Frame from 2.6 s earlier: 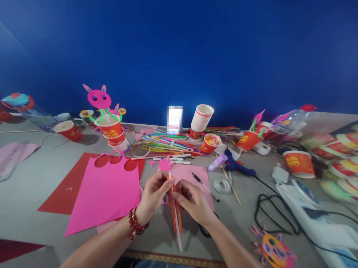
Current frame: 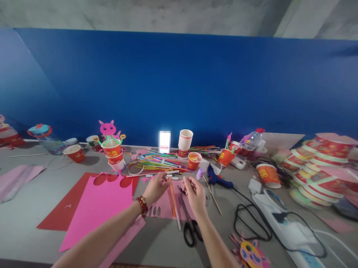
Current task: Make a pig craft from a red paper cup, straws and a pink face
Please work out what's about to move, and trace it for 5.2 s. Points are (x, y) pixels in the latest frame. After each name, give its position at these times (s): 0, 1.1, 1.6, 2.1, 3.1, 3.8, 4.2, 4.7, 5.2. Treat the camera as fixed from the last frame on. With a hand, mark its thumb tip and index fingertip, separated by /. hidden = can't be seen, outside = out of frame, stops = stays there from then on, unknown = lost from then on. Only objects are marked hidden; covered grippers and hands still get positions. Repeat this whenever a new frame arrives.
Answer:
red paper cup: hidden (187, 136) (187, 137) (183, 132) (162, 191) (162, 211) (158, 198) (163, 206) (162, 193)
black-handled scissors: (189, 223) (189, 223) (189, 223) (189, 223) (187, 221) (178, 197) (171, 180) (176, 186) (189, 183)
left hand: (171, 183)/(170, 178) (183, 139)/(185, 136) (187, 137)/(187, 137) (179, 125)/(182, 126) (160, 183)/(166, 184) (158, 204)/(178, 193) (156, 191)/(167, 189) (160, 202)/(175, 200) (157, 184)/(167, 181)
right hand: (185, 177)/(184, 187) (177, 187)/(178, 197) (176, 189)/(177, 198) (182, 185)/(181, 185) (190, 214)/(189, 209) unknown

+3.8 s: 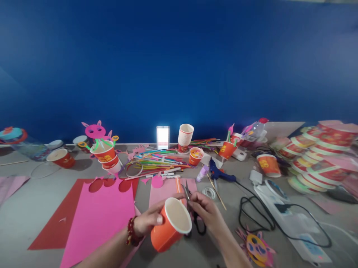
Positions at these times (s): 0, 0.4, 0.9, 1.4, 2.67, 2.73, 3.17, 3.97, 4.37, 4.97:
red paper cup: (170, 225) (164, 208) (171, 218) (167, 200) (166, 194) (166, 193) (167, 191) (163, 185) (163, 187) (160, 188)
black-handled scissors: (184, 203) (177, 188) (182, 193) (196, 188) (188, 204) (188, 203) (189, 202) (187, 198) (188, 204) (189, 203)
left hand: (165, 218)/(185, 198) (161, 201)/(172, 194) (166, 214)/(182, 207) (160, 190)/(170, 184) (161, 186)/(166, 185) (161, 186)/(166, 186) (161, 188)/(166, 186) (164, 190)/(167, 188) (164, 187)/(166, 188) (165, 186)/(169, 187)

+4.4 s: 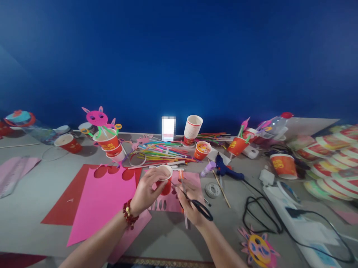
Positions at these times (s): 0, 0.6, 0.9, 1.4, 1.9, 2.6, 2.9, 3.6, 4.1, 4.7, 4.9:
red paper cup: (165, 180) (162, 181) (163, 175) (162, 176) (167, 177) (169, 171) (171, 172) (176, 168) (180, 171) (173, 167) (171, 167)
black-handled scissors: (191, 200) (192, 199) (191, 192) (191, 199) (193, 196) (191, 194) (192, 202) (192, 200) (189, 205) (191, 200) (191, 199)
right hand: (177, 190)/(172, 194) (178, 189)/(173, 196) (182, 181)/(173, 189) (179, 186)/(171, 189) (182, 184)/(175, 192) (184, 180)/(174, 186) (180, 187)/(174, 194) (180, 186)/(173, 186) (178, 191)/(172, 192) (180, 188)/(174, 192) (179, 186)/(172, 190)

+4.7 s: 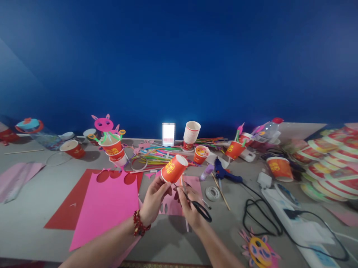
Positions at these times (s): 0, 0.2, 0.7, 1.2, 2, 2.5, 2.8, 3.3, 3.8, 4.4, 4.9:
red paper cup: (174, 170) (172, 170) (169, 171) (170, 172) (165, 180) (165, 182) (165, 188) (165, 193) (164, 196) stops
left hand: (170, 182)/(170, 182) (170, 184)/(170, 184) (170, 185)/(169, 184) (173, 187)/(173, 185) (160, 180)/(162, 172) (165, 189)/(169, 170) (164, 191)/(163, 177) (170, 194)/(166, 172) (169, 186)/(169, 177) (170, 192)/(167, 173) (168, 184)/(168, 178)
right hand: (180, 190)/(175, 194) (180, 188)/(173, 193) (178, 191)/(173, 195) (181, 186)/(175, 197) (176, 192)/(173, 197) (180, 188)/(177, 197) (180, 189)/(177, 198) (179, 190)/(176, 199) (179, 192)/(178, 201) (179, 189)/(175, 199) (178, 192)/(175, 198)

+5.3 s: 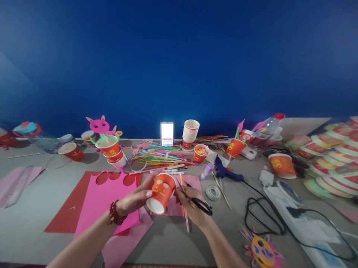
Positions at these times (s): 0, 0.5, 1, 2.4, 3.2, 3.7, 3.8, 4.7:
red paper cup: (161, 193) (163, 184) (161, 185) (157, 191) (160, 201) stops
black-handled scissors: (190, 199) (191, 198) (186, 212) (188, 202) (187, 211) (189, 206) stops
left hand: (152, 191)/(163, 172) (159, 194)/(165, 173) (160, 168)/(164, 169) (142, 193)/(156, 183) (165, 205)/(167, 181) (166, 207)/(166, 180) (166, 207)/(165, 181) (162, 196)/(163, 177)
right hand: (177, 189)/(178, 202) (178, 187)/(176, 199) (172, 201)/(174, 212) (175, 192)/(173, 207) (175, 198)/(175, 210) (177, 194)/(174, 207) (176, 192)/(173, 207) (181, 191)/(173, 204)

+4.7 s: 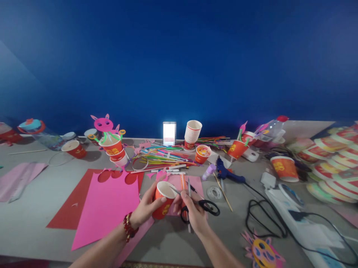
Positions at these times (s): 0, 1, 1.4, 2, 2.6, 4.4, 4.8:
black-handled scissors: (192, 203) (193, 204) (192, 206) (190, 207) (190, 213) (186, 210) (186, 210)
left hand: (164, 195)/(165, 177) (156, 190)/(167, 182) (161, 195)/(163, 181) (162, 193)/(163, 179) (162, 191)/(161, 181) (162, 191)/(161, 187) (163, 191)/(163, 189)
right hand: (182, 191)/(175, 204) (182, 193)/(173, 203) (180, 193)/(172, 201) (177, 195)/(170, 202) (174, 200)/(169, 209) (173, 198)/(169, 207) (173, 198)/(170, 208)

